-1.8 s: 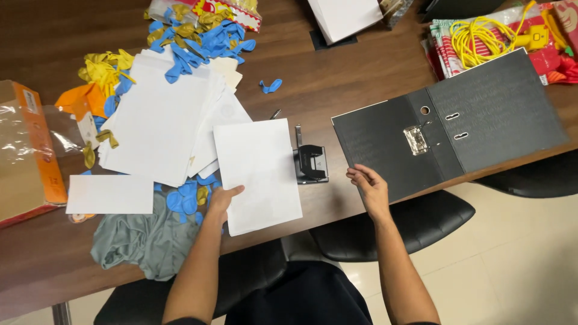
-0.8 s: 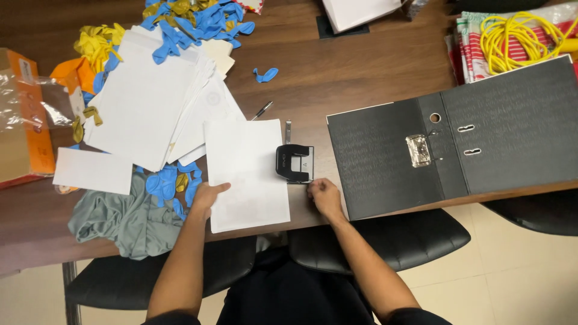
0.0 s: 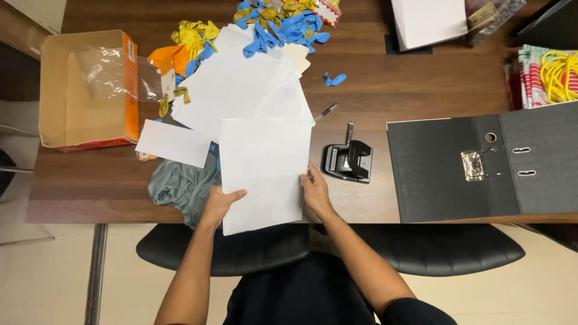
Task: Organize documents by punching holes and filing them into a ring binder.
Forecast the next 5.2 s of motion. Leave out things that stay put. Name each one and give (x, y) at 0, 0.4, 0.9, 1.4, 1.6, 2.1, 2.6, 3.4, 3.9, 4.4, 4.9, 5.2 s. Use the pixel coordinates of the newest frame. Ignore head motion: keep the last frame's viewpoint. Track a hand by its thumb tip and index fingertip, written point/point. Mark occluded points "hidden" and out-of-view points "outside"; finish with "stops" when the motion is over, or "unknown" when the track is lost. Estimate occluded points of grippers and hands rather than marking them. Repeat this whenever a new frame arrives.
stack of white paper: (265, 174) (258, 170) (260, 169) (271, 163) (291, 152) (321, 186) (342, 195) (344, 191) (342, 191) (343, 189) (344, 193) (350, 192)
left hand: (245, 192)/(244, 188) (237, 192)/(237, 186) (235, 185)/(236, 176) (238, 186)/(239, 174) (239, 197)/(244, 195) (262, 184)/(266, 177) (286, 190)/(294, 188) (295, 197)/(296, 187) (293, 197)/(291, 193) (293, 198)/(287, 196) (294, 203)/(293, 195) (294, 199)/(295, 191)
right hand: (302, 175)/(305, 159) (299, 173)/(298, 162) (291, 173)/(289, 166) (299, 172)/(297, 165) (316, 169)/(315, 156) (392, 199)/(395, 182) (386, 201)/(380, 190) (387, 196)/(384, 192) (383, 198)/(380, 195) (380, 197)/(378, 195) (381, 199)/(379, 195) (389, 199)/(386, 191)

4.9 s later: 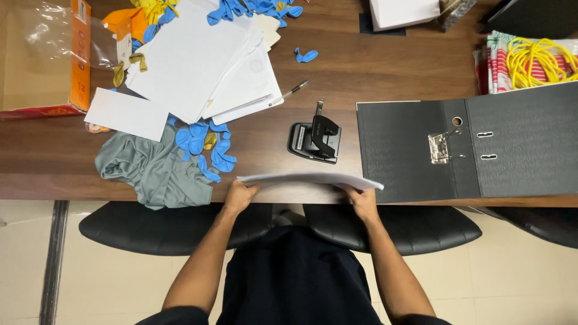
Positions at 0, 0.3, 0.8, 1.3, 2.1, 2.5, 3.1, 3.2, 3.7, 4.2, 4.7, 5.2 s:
stack of white paper: (310, 179) (313, 178) (316, 172) (309, 179) (319, 182) (315, 171) (304, 139) (301, 144) (286, 170) (285, 171) (292, 164) (249, 127)
left hand: (259, 187)/(259, 180) (257, 183)/(260, 175) (258, 182)/(258, 177) (256, 188)/(254, 183) (308, 178)/(312, 171) (302, 164)/(308, 162) (255, 145)/(252, 144) (251, 153)/(249, 152) (255, 181)/(255, 177) (258, 182)/(257, 176) (254, 185)/(252, 178) (228, 147)/(228, 141)
right hand: (345, 185)/(343, 181) (351, 184)/(348, 177) (357, 182)/(354, 179) (351, 185)/(348, 183) (354, 188)/(351, 185) (372, 174)/(379, 159) (325, 154)/(326, 134) (318, 158)/(322, 140) (309, 178)/(307, 171) (310, 176)/(307, 170) (311, 168)/(311, 158) (326, 156)/(322, 151)

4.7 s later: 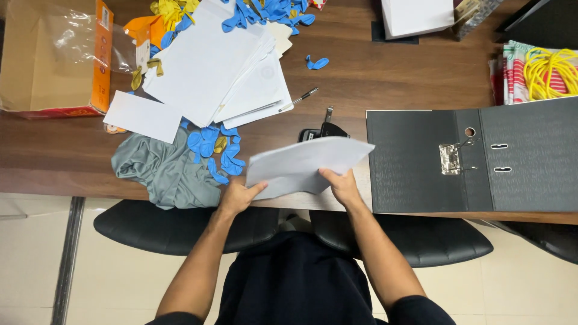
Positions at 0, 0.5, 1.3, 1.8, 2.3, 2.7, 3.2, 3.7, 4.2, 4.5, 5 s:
stack of white paper: (303, 165) (261, 126) (292, 132) (291, 139) (291, 141) (290, 138) (292, 138) (279, 136) (252, 117) (316, 123) (404, 159)
black hole punch: (323, 133) (323, 133) (325, 140) (327, 139) (326, 142) (320, 141) (320, 140) (322, 134) (335, 147) stops
left hand: (264, 184)/(262, 177) (239, 145)/(240, 139) (270, 141)/(269, 141) (270, 148)/(268, 148) (271, 150)/(270, 151) (269, 148)/(268, 149) (270, 148)/(268, 149) (256, 147)/(255, 147) (232, 153)/(230, 143) (302, 157)/(298, 151) (396, 173)/(391, 169)
right hand: (321, 170)/(322, 160) (337, 158)/(333, 153) (339, 157)/(342, 148) (318, 121)/(331, 107) (285, 115)/(296, 101) (271, 112)/(284, 100) (266, 110)/(282, 96) (323, 131)/(338, 111) (311, 161)/(323, 143) (374, 169)/(365, 169) (434, 193)/(426, 194)

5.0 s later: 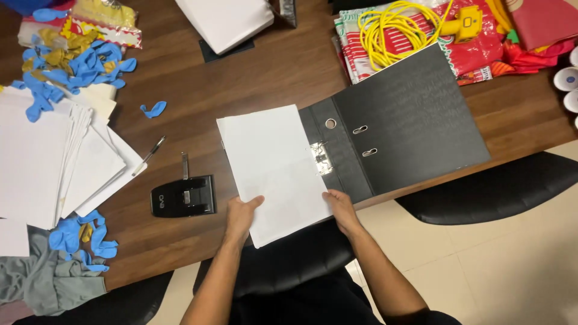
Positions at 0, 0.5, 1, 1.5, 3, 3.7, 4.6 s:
stack of white paper: (275, 174) (283, 174) (284, 174) (286, 174) (289, 176) (298, 176) (287, 178)
left hand: (262, 198)/(262, 192) (273, 195)/(271, 191) (275, 194)/(272, 190) (276, 194)/(270, 193) (281, 201)/(257, 197) (273, 215)/(265, 202) (186, 234)/(184, 227)
right hand: (324, 193)/(318, 196) (329, 192)/(322, 193) (330, 192)/(324, 192) (329, 193)/(323, 193) (332, 191)/(338, 180) (296, 224)/(299, 205) (195, 248)/(206, 235)

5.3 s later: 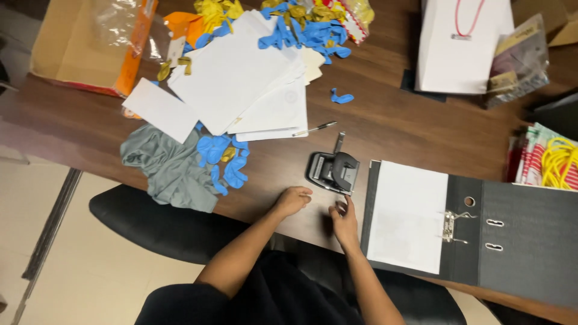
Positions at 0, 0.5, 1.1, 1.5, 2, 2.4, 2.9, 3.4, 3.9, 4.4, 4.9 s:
thin set of white sheets: (230, 77) (230, 77) (215, 97) (236, 124) (223, 149) (210, 146) (214, 150) (216, 155) (226, 157) (238, 165) (231, 175)
small white envelope: (161, 110) (161, 110) (161, 110) (144, 108) (156, 111) stops
left hand: (309, 199)/(312, 193) (215, 155)/(209, 140) (192, 148)/(197, 144) (172, 142)/(166, 125) (164, 157)/(170, 150) (153, 154)/(153, 150) (175, 165)/(172, 151) (172, 165)/(174, 163) (175, 172)/(179, 163) (183, 175)/(190, 168) (180, 181)/(189, 181)
right hand: (331, 207)/(347, 194) (236, 200)/(237, 196) (223, 170)/(224, 167) (227, 160)/(230, 156) (218, 179)/(231, 180) (219, 186)/(246, 177) (215, 191)/(218, 184) (255, 198)/(255, 195) (197, 200)/(220, 188) (246, 194)/(261, 193) (257, 190)/(261, 191)

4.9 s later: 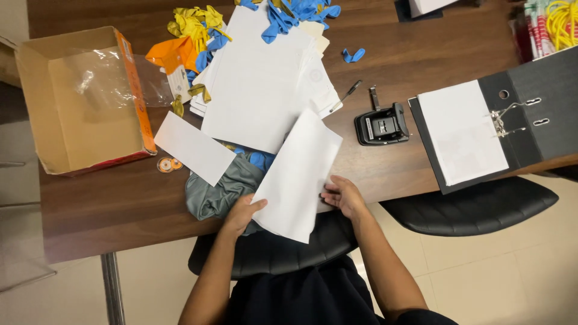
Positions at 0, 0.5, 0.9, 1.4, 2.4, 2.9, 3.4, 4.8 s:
thin set of white sheets: (296, 176) (298, 161) (300, 162) (302, 170) (339, 158) (336, 162) stops
white paper sheet: (253, 81) (253, 81) (245, 84) (248, 86) (248, 86) (243, 90) (293, 162) (196, 148)
left hand: (266, 202)/(270, 199) (259, 171)/(248, 152) (248, 146)/(249, 151) (276, 183)/(275, 176) (295, 191)/(294, 188) (255, 149)/(259, 151) (278, 213)/(284, 221) (167, 169)/(160, 166)
right hand: (334, 177)/(331, 177) (319, 186)/(324, 175) (299, 204)/(305, 183) (332, 185)/(341, 179) (371, 183)/(378, 176) (355, 188)/(359, 178) (304, 174)/(304, 167) (227, 176)/(236, 162)

